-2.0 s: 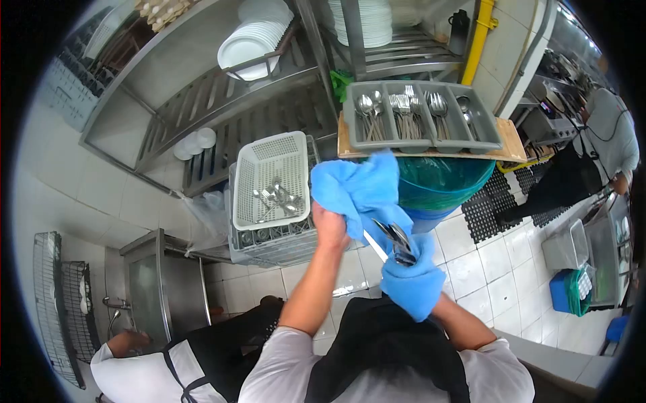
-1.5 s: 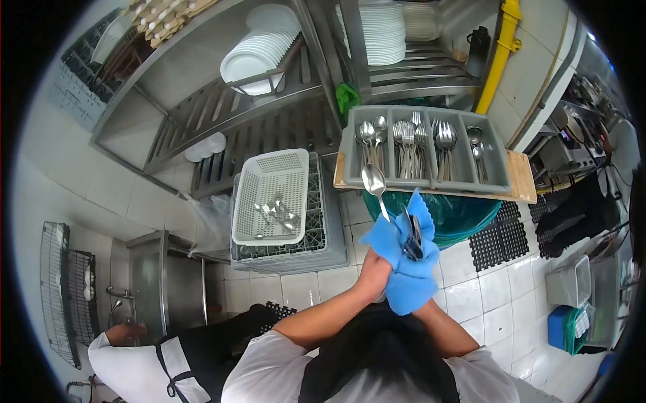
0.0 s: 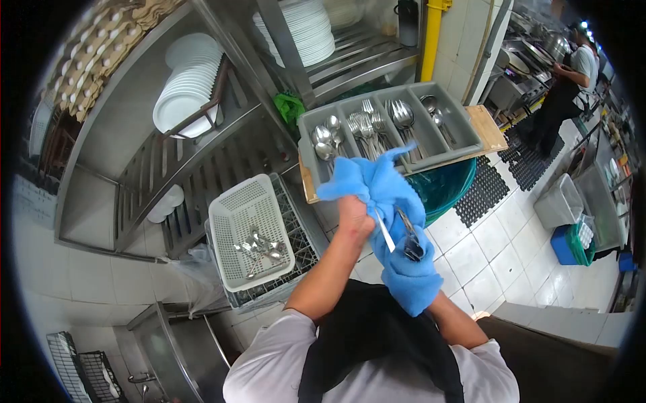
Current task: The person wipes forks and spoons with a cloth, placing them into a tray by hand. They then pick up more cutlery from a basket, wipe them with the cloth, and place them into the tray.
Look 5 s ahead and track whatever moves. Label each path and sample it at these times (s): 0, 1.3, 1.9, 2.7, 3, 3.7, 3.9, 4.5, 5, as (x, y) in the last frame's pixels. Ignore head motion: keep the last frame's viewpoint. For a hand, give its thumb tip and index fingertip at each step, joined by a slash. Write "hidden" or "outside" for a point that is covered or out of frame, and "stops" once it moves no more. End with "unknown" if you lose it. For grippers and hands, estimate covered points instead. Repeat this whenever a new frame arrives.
blue cloth: (392, 222) (420, 253) (364, 215) (389, 238) (389, 240) (396, 231) (400, 224) (412, 233) (392, 220)
bunch of steel forks and spoons: (411, 240) (440, 231) (434, 226) (410, 200) (403, 198) (420, 221) (425, 224) (435, 218) (461, 217)
large steel spoon: (383, 227) (337, 164) stops
large steel spoon: hidden (416, 248) (376, 191) (332, 169) hidden hidden hidden hidden hidden
steel fork: hidden hidden hidden hidden hidden (411, 203) (405, 224) hidden hidden
left hand: (357, 167)/(372, 163) (384, 247)/(385, 239) (346, 164)/(349, 147) (372, 189)/(379, 189) (388, 189)/(391, 185) (396, 188)/(401, 190) (380, 176)/(384, 167) (389, 175)/(395, 169) (404, 180)/(400, 167)
right hand: (395, 255)/(400, 240) (439, 235)/(438, 231) (407, 234)/(407, 232) (387, 231)/(387, 220) (396, 235)/(395, 228) (399, 242)/(403, 226) (403, 252)/(411, 230) (417, 242)/(423, 235) (436, 242)/(439, 243)

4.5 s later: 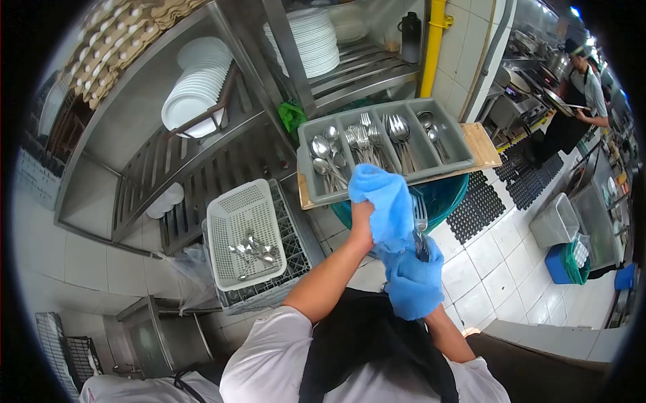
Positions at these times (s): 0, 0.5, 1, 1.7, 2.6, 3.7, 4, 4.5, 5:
blue cloth: (398, 240) (378, 227) (430, 234) (378, 245) (383, 239) (396, 244) (410, 254) (467, 219) (447, 225)
bunch of steel forks and spoons: (420, 227) (445, 226) (459, 216) (422, 236) (412, 243) (413, 231) (435, 244) (493, 192) hidden
steel fork: hidden (409, 204) (374, 154) hidden hidden hidden hidden hidden hidden
steel fork: hidden hidden hidden hidden hidden (399, 243) (414, 243) hidden hidden
left hand: (378, 183)/(385, 179) (392, 189)/(390, 177) (428, 184)/(433, 198) (342, 183)/(337, 181) (390, 197)/(394, 204) (395, 201)/(391, 195) (401, 193)/(413, 202) (464, 172)/(471, 181) (445, 162)/(447, 163)
right hand: (402, 249)/(408, 242) (420, 249)/(423, 250) (426, 256)/(428, 241) (400, 251)/(399, 242) (397, 292)/(402, 265) (397, 254)/(401, 250) (405, 266)/(409, 262) (458, 216)/(464, 211) (440, 226)/(440, 223)

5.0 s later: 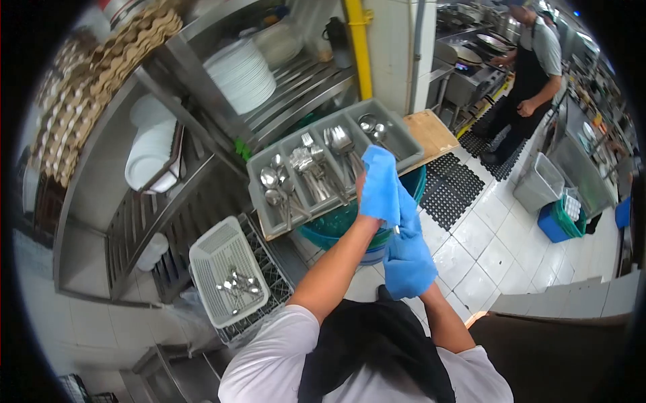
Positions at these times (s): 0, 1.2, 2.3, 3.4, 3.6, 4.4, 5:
blue cloth: (398, 230) (416, 266) (406, 275) (374, 280) (356, 259) (246, 280) (246, 286)
left hand: (382, 166)/(384, 167) (356, 251)/(352, 245) (353, 150)/(350, 152) (294, 243)/(291, 236) (270, 293)/(267, 291) (242, 283)/(242, 281) (250, 256)/(250, 257)
right hand: (391, 233)/(391, 229) (391, 273)/(391, 268) (386, 272)/(386, 265) (359, 279)/(358, 271) (337, 269)/(335, 261) (246, 265)/(245, 259) (247, 263)/(252, 261)

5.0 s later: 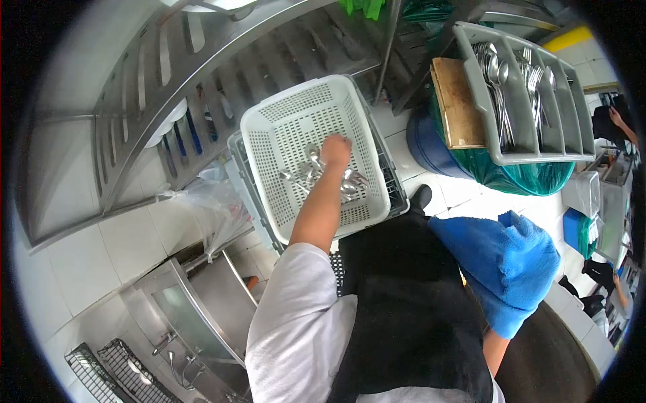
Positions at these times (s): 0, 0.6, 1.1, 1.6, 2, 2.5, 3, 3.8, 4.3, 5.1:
blue cloth: (503, 264) (498, 254) (483, 254) (497, 257) (495, 263) (495, 265) (493, 268) (494, 265) (501, 267) (509, 266)
bunch of steel spoons and forks: (333, 176) (333, 176) (333, 176) (327, 177) (327, 175) (319, 174) (320, 173) (323, 177) (314, 172) (328, 171)
left hand: (348, 138)/(344, 139) (207, 186)/(194, 179) (317, 187)/(316, 182) (313, 181)/(311, 174) (322, 176)/(317, 184) (293, 172)/(290, 177) (299, 166)/(298, 170) (328, 182)/(332, 174) (314, 164)/(303, 172) (333, 167)/(336, 163)
right hand: (517, 230)/(517, 225) (517, 214)/(513, 213) (498, 207)/(497, 210) (517, 210)/(518, 222) (509, 212)/(509, 226) (509, 218)/(510, 232) (505, 221)/(507, 237) (507, 220)/(510, 237) (510, 220)/(518, 237) (515, 227)/(527, 232)

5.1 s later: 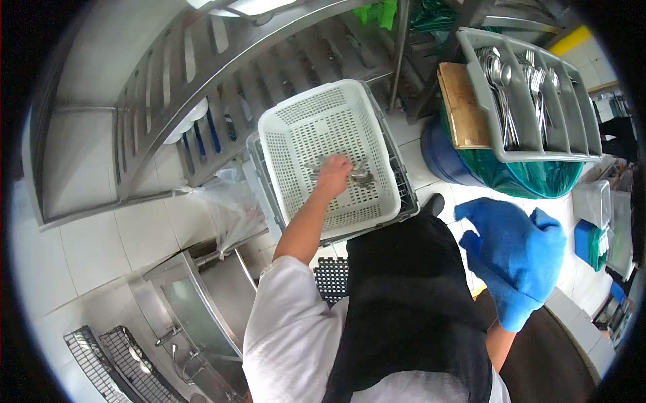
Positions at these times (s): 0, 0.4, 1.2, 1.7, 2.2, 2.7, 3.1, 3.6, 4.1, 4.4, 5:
blue cloth: (513, 257) (509, 259) (514, 237) (491, 300) (442, 395) outside (378, 338) (394, 352) (401, 343) (418, 352) (425, 359)
bunch of steel spoons and forks: (341, 171) (280, 159) (437, 212) (456, 269) outside outside (443, 360) (405, 345) (411, 345) (403, 320) (404, 333)
left hand: (347, 168)/(349, 164) (289, 145)/(290, 145) (451, 200)/(454, 196) (483, 299)/(456, 266) (457, 358)/(415, 331) (309, 324)/(306, 326) (286, 324)/(282, 310) (325, 340)/(343, 316) (342, 317)/(339, 312) (335, 334)/(331, 323) (390, 346)/(390, 340)
right hand: (518, 217)/(530, 223) (516, 222)/(529, 221) (497, 229)/(506, 211) (462, 304)/(452, 282) outside outside (419, 372)/(396, 372) (399, 371)/(402, 362) (410, 370)/(414, 367) (411, 346)/(414, 344) (401, 354)/(400, 351)

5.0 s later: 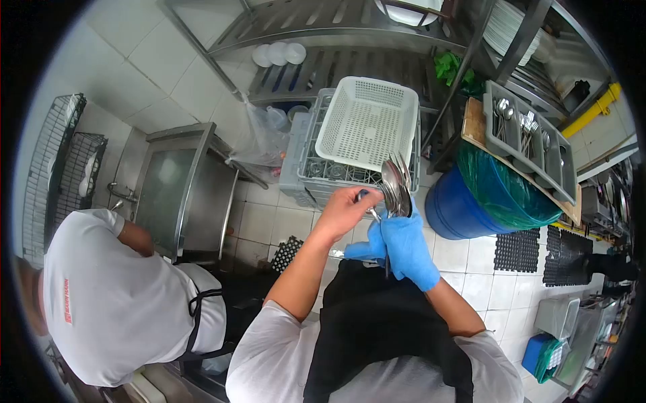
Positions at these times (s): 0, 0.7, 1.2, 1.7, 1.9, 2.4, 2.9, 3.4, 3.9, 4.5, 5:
blue cloth: (402, 248) (403, 250) (408, 231) (425, 201) (402, 222) (403, 216) (424, 222) (521, 238) (560, 237) (565, 234) (559, 237)
bunch of steel spoons and forks: (395, 195) (398, 200) (426, 194) (458, 151) (443, 163) (407, 173) (448, 199) (541, 225) (580, 232) (575, 228) (582, 220)
small steel spoon: hidden hidden hidden hidden hidden hidden (414, 217) (508, 170) (565, 165) stops
small steel spoon: hidden hidden hidden hidden hidden hidden hidden hidden hidden (565, 222) (568, 199)
left hand: (380, 196)/(379, 199) (308, 170)/(309, 169) (295, 228)/(282, 220) (330, 198)/(327, 192) (323, 176)/(321, 168) (383, 180)/(386, 171) (408, 154)/(414, 149) (518, 196)/(522, 199) (569, 199)/(569, 207) (578, 194)/(577, 202) (563, 216)/(565, 221)
right hand: (382, 223)/(382, 221) (379, 245)/(388, 242) (398, 228)/(405, 196) (413, 205)/(425, 166) (418, 195)/(424, 192) (399, 202)/(409, 200) (415, 226)/(413, 229) (524, 225)/(531, 225) (568, 235)/(568, 235) (563, 233)/(564, 235) (571, 223)/(572, 221)

